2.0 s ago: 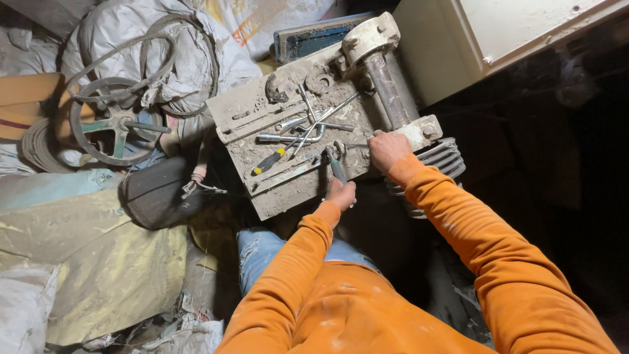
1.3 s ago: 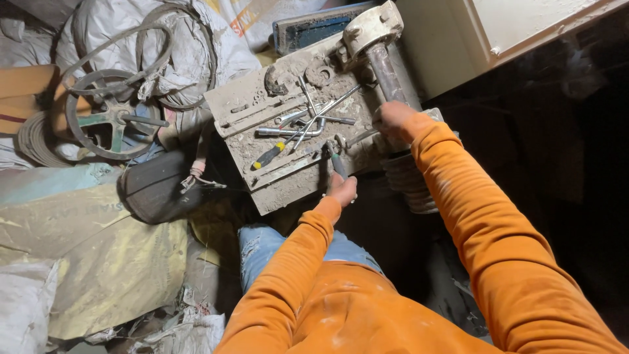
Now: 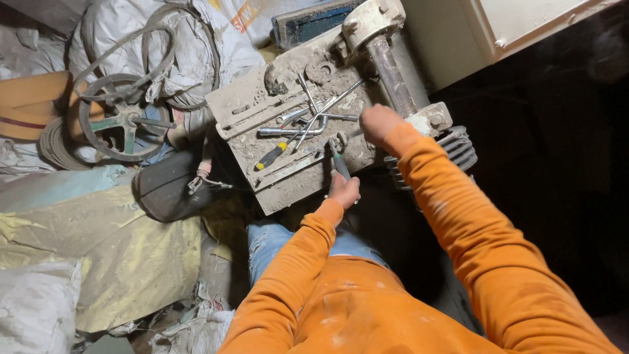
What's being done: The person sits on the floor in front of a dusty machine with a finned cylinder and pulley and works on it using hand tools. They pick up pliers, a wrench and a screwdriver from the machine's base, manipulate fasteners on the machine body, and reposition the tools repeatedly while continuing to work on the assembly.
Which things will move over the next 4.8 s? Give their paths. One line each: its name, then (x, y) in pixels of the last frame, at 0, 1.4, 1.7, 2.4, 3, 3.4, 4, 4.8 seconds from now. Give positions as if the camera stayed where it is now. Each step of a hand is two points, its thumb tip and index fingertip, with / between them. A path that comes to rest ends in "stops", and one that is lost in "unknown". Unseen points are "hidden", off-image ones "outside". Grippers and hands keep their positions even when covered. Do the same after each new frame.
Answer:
green-handled locking pliers: (340, 164) (331, 157) (341, 164) (337, 164) (339, 162) (353, 164) (331, 157) (329, 166)
steel combination wrench: (358, 133) (353, 156) (361, 159) (362, 139) (348, 112) (350, 109) (378, 100) (357, 162)
left hand: (354, 179)/(335, 172) (344, 170)/(342, 174) (358, 177)/(350, 178) (355, 181)/(348, 182) (355, 174)/(344, 174) (372, 178)/(355, 173) (348, 179)/(341, 175) (343, 187)/(339, 187)
right hand: (370, 128)/(372, 130) (371, 169)/(365, 174) (371, 177)/(373, 180) (371, 136)/(375, 132) (352, 80)/(354, 80) (356, 76)/(357, 76) (381, 104)/(384, 100) (363, 176)/(363, 171)

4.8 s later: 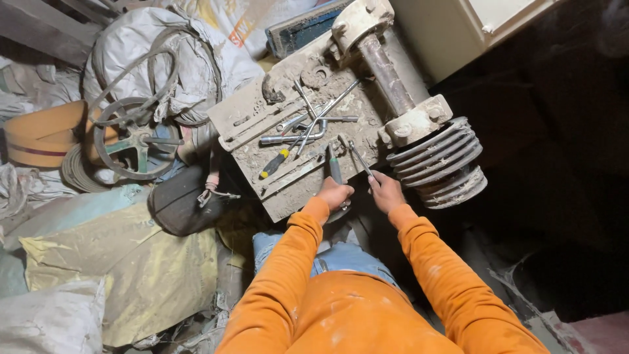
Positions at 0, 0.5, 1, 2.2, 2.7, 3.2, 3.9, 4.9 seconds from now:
green-handled locking pliers: (335, 169) (335, 169) (334, 168) (334, 166) (341, 175) (335, 176) (315, 166) (321, 164)
steel combination wrench: (363, 163) (362, 160) (361, 155) (330, 127) (332, 115) (346, 158) (366, 221) (370, 235)
left hand: (351, 189)/(347, 189) (352, 190)/(346, 192) (352, 190)/(347, 193) (352, 187)/(341, 183) (361, 196)/(354, 188) (353, 197)/(344, 188) (321, 181)/(318, 184) (330, 177)/(332, 178)
right hand: (370, 177)/(370, 171) (375, 180)/(372, 169) (380, 176)/(370, 164) (333, 105)/(335, 106) (317, 78)/(319, 78) (316, 116)/(316, 119) (375, 221)/(378, 224) (377, 236)/(380, 238)

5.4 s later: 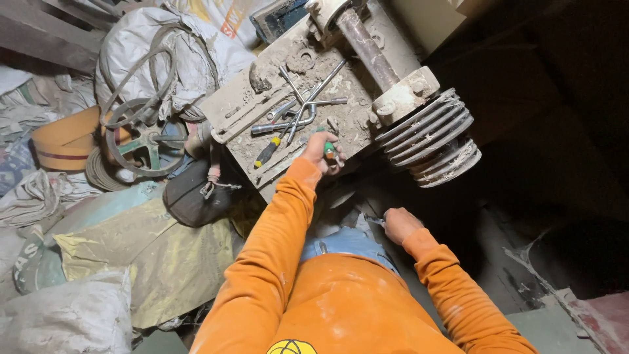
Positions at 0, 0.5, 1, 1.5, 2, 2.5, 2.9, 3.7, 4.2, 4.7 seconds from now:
green-handled locking pliers: (326, 146) (319, 155) (322, 153) (349, 154) (353, 137) (340, 144) (345, 146) (347, 149) (345, 150) (338, 151)
steel combination wrench: (378, 221) (381, 226) (359, 179) (338, 140) (318, 133) (314, 142) (313, 157) (311, 160) (320, 162) (367, 145)
left hand: (336, 137)/(338, 144) (317, 143)/(328, 153) (317, 141)/(327, 153) (331, 149)/(356, 147) (362, 155)/(361, 147) (355, 163)/(351, 153) (346, 149)/(357, 146) (339, 151)/(355, 151) (347, 146)/(356, 153) (349, 149)/(354, 158)
right hand: (384, 224)/(388, 224) (387, 229)/(390, 229) (361, 202)/(361, 207) (328, 175)/(350, 172) (323, 150)/(341, 152) (324, 156)/(342, 157) (331, 169)/(335, 163) (327, 170)/(332, 165) (337, 174)/(341, 168) (347, 167)/(360, 183)

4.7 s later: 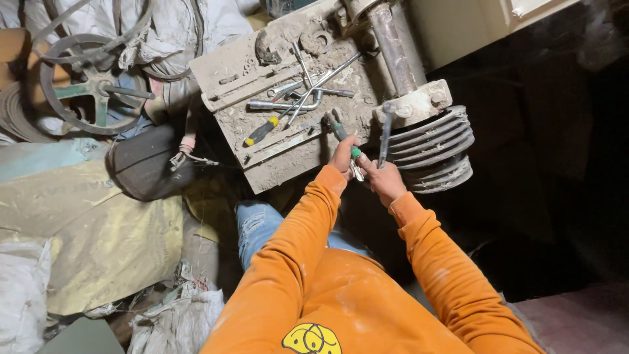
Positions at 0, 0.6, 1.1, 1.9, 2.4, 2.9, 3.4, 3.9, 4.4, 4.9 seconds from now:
green-handled locking pliers: (344, 138) (344, 140) (341, 141) (346, 139) (342, 135) (341, 134) (343, 134) (347, 137) (351, 138) (357, 135)
steel combination wrench: (385, 138) (361, 142) (356, 139) (355, 138) (351, 138) (355, 141) (350, 132) (363, 114) (361, 108) (361, 108)
left hand: (357, 138)/(358, 148) (358, 144)/(360, 153) (356, 146)/(359, 157) (360, 147)/(359, 156) (363, 147)/(360, 162) (363, 145)/(360, 159) (363, 140)/(359, 151) (364, 140)/(362, 151) (365, 146)/(364, 154) (367, 138)/(368, 146)
right hand: (361, 156)/(368, 174) (353, 164)/(352, 170) (348, 174)/(349, 177) (356, 170)/(360, 175) (355, 180)/(358, 177) (376, 188)/(368, 185) (361, 149)/(364, 160) (381, 117)/(393, 121) (348, 172)/(358, 178) (360, 159)/(369, 167)

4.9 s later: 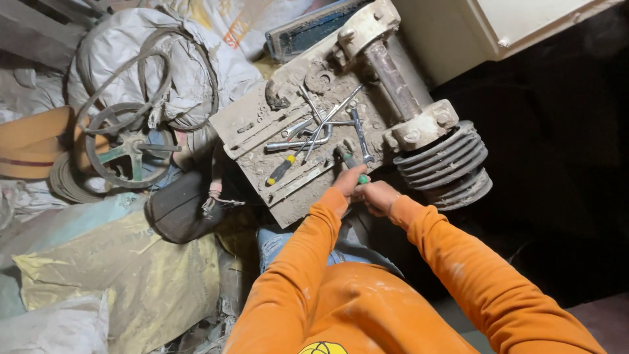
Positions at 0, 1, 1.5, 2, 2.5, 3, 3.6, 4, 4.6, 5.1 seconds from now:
green-handled locking pliers: (352, 165) (347, 161) (350, 167) (347, 164) (321, 168) (334, 172) (337, 178) (331, 180) stops
steel combination wrench: (361, 135) (350, 136) (417, 273) (466, 299) (371, 223) (361, 176) (353, 163) (345, 158) (341, 160) (331, 144)
left hand: (363, 165)/(367, 172) (365, 173)/(363, 163) (367, 182)/(361, 179) (366, 177)/(364, 180) (336, 174)/(336, 175) (356, 183)/(353, 189) (359, 195)/(351, 200) (354, 195)/(347, 199) stops
right hand: (357, 190)/(366, 196) (351, 163)/(356, 164) (421, 294)/(423, 298) (463, 328)/(458, 332) (390, 252)/(387, 253) (371, 195)/(372, 195) (364, 175)/(360, 171) (365, 172)/(363, 171) (347, 160)/(348, 158) (323, 112)/(321, 108)

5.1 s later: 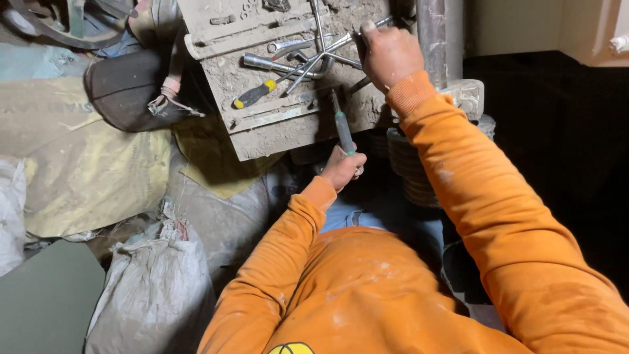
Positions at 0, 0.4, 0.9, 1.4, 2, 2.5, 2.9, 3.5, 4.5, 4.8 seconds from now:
steel combination wrench: (362, 84) (364, 83) (369, 124) (358, 118) (362, 114) (362, 109) (357, 109) (354, 109) (356, 115) (356, 137)
left hand: (363, 155)/(350, 160) (366, 153)/(357, 159) (365, 144)/(358, 149) (360, 145)/(355, 152) (362, 147)/(357, 150) (360, 146)/(354, 150) (359, 147)/(354, 150) (355, 144)/(348, 148) stops
right hand: (369, 38)/(369, 31) (387, 59)/(388, 61) (381, 152)/(384, 158) (371, 135)/(358, 144) (370, 132)/(358, 139) (373, 128)/(361, 134) (362, 131)/(359, 135) (367, 127)/(351, 133) (356, 146)/(356, 148) (369, 158)/(376, 163)

